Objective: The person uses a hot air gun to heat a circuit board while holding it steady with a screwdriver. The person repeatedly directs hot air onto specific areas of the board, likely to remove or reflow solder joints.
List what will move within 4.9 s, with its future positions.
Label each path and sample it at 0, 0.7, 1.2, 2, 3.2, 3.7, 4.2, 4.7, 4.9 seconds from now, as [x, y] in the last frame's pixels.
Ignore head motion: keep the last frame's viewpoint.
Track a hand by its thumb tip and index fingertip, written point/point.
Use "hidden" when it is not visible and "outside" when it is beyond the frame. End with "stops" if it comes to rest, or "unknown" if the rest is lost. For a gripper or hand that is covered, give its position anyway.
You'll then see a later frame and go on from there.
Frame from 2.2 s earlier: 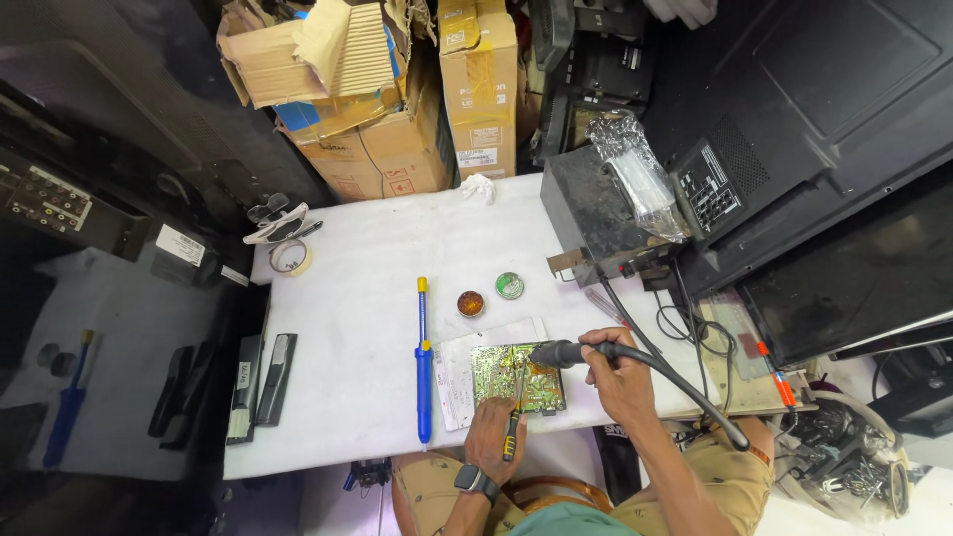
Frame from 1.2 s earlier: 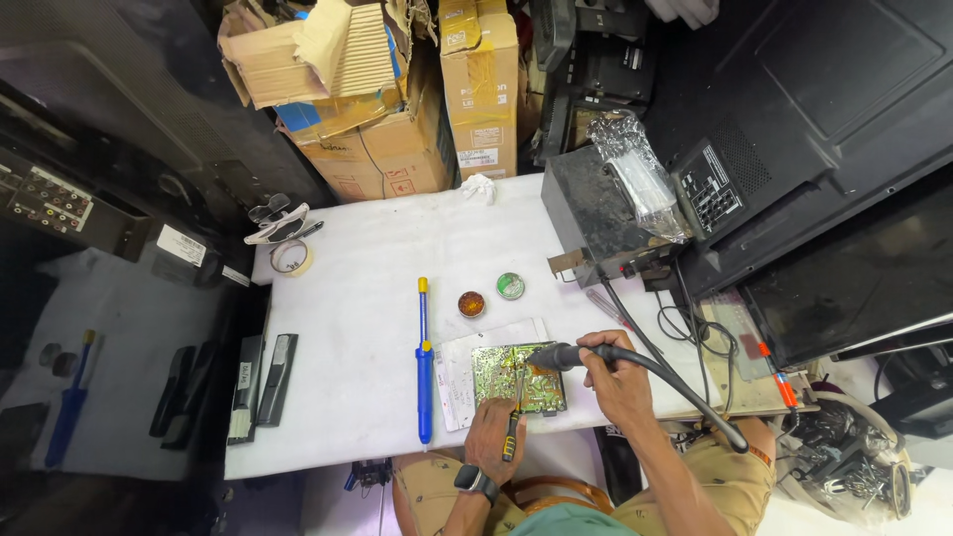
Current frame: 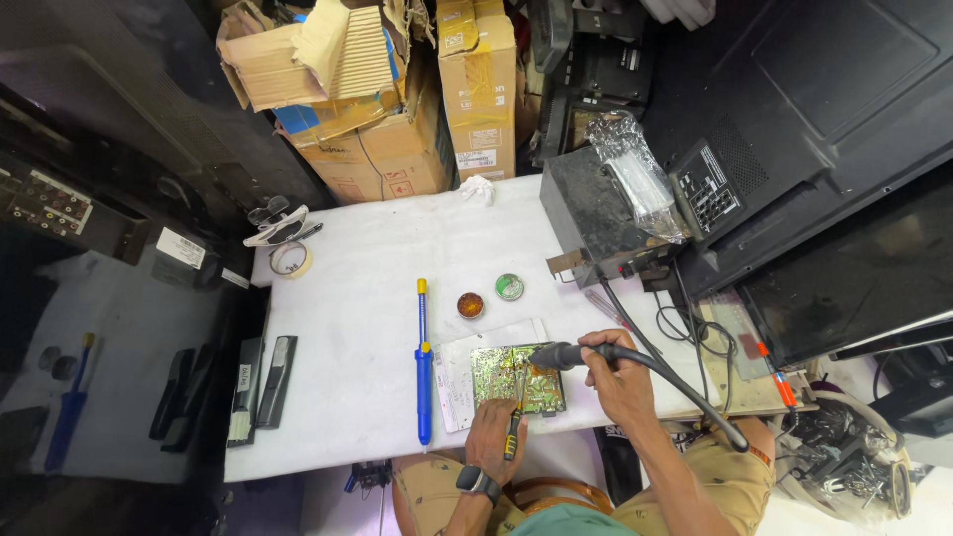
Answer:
right hand: [588, 352]/[590, 346] [584, 356]/[586, 350] [583, 357]/[584, 351] [587, 356]/[588, 350] [588, 353]/[591, 348] [588, 354]/[590, 350] [589, 354]/[591, 350] [590, 355]/[592, 350] [612, 350]/[619, 346]

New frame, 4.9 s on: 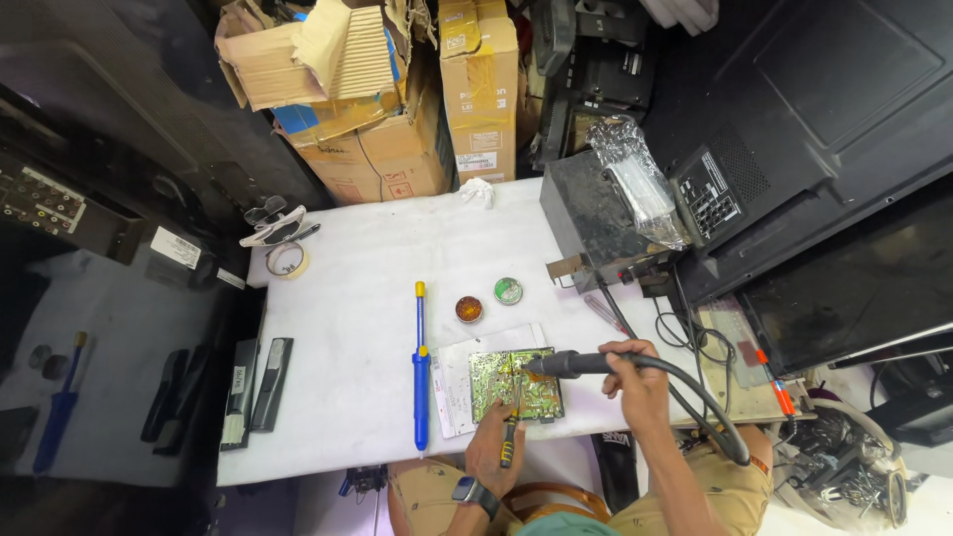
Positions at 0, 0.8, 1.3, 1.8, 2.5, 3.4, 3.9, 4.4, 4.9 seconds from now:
black hot air gun: [578, 363] [755, 430] [661, 381] [576, 377] [556, 363] stops
yellow and black screwdriver: [511, 432] [573, 476] [495, 374] [483, 382] [505, 436] stops
left hand: [520, 424]/[513, 408] [583, 497]/[578, 448] [493, 372]/[508, 352] [483, 377]/[496, 370] [515, 432]/[508, 419] stops
right hand: [611, 357]/[617, 354] [770, 378]/[753, 376] [748, 370]/[745, 362] [594, 374]/[599, 367] [569, 358]/[569, 353] [569, 356]/[571, 351] [569, 358]/[569, 353] stops

